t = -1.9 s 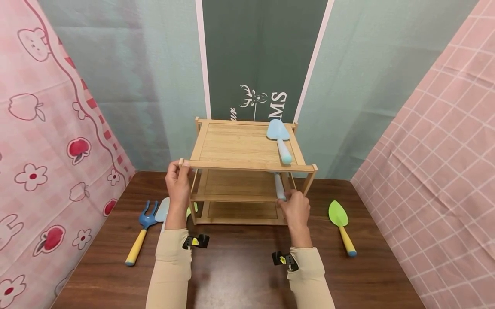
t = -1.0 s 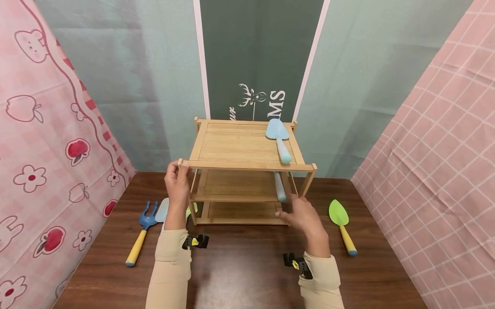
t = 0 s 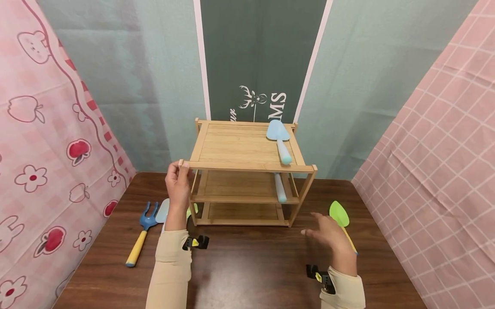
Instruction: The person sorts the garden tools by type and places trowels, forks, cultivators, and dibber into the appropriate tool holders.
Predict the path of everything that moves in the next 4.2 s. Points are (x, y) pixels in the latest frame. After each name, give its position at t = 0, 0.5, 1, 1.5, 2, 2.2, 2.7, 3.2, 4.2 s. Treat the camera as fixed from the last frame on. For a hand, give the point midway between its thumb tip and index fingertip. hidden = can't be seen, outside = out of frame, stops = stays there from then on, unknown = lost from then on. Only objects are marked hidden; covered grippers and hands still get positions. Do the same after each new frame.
right hand: (314, 226) (324, 234) (336, 242) (349, 247) (359, 241) (361, 242) (359, 246) (356, 251) (360, 247)

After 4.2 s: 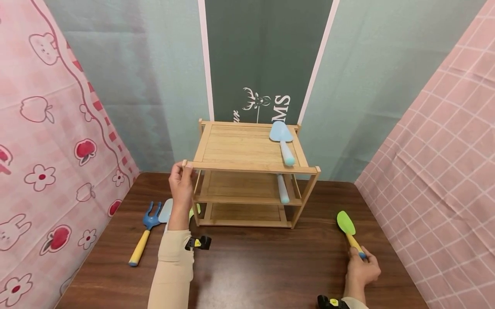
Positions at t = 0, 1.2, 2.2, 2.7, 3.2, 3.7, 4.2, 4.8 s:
green trowel with yellow handle: (350, 235) (351, 223) (347, 208) (341, 201) (343, 194) (341, 183) (333, 174) (318, 167)
right hand: (364, 250) (371, 243) (369, 231) (363, 222) (365, 216) (365, 208) (357, 200) (341, 192)

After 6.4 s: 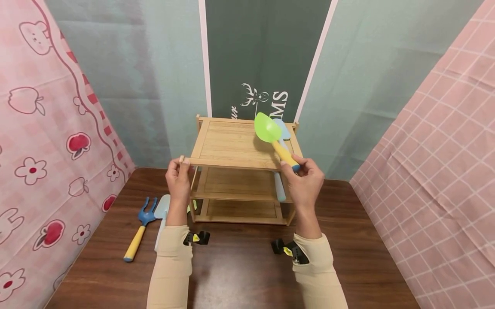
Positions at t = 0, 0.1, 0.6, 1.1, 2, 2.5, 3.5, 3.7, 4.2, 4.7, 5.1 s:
green trowel with yellow handle: (276, 143) (273, 141) (259, 139) (254, 137) (251, 141) (247, 138) stops
right hand: (294, 159) (290, 157) (276, 149) (267, 143) (260, 152) (250, 154) (250, 158) (246, 157) (251, 161) (272, 171) (289, 172)

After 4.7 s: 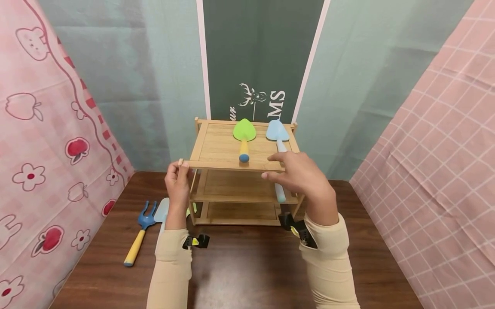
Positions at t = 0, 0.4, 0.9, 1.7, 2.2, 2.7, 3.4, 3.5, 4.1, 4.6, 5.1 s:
left hand: (189, 164) (189, 164) (189, 164) (189, 163) (189, 163) (188, 163) (192, 166) (193, 167) (188, 179) (189, 194) (193, 207)
right hand: (271, 169) (288, 170) (303, 168) (311, 162) (314, 164) stops

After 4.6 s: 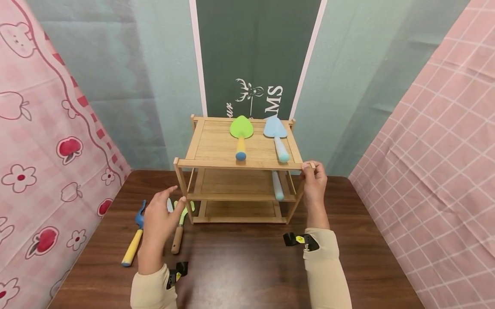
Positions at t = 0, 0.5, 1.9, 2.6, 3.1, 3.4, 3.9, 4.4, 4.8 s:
pale blue trowel with pale handle: (169, 207) (169, 207) (169, 207) (169, 207) (163, 225) stops
left hand: (183, 195) (187, 208) (189, 237) (181, 237) (179, 237) stops

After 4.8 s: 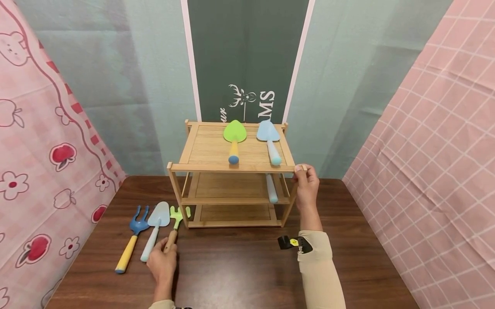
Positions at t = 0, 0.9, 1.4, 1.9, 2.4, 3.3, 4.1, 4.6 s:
light green hand rake with wooden handle: (176, 229) (173, 230) (170, 228) (163, 229) (159, 231) (169, 237) (180, 232) (189, 225)
left hand: (171, 245) (166, 245) (164, 244) (156, 246) (154, 253) (166, 262) (177, 258) (186, 251)

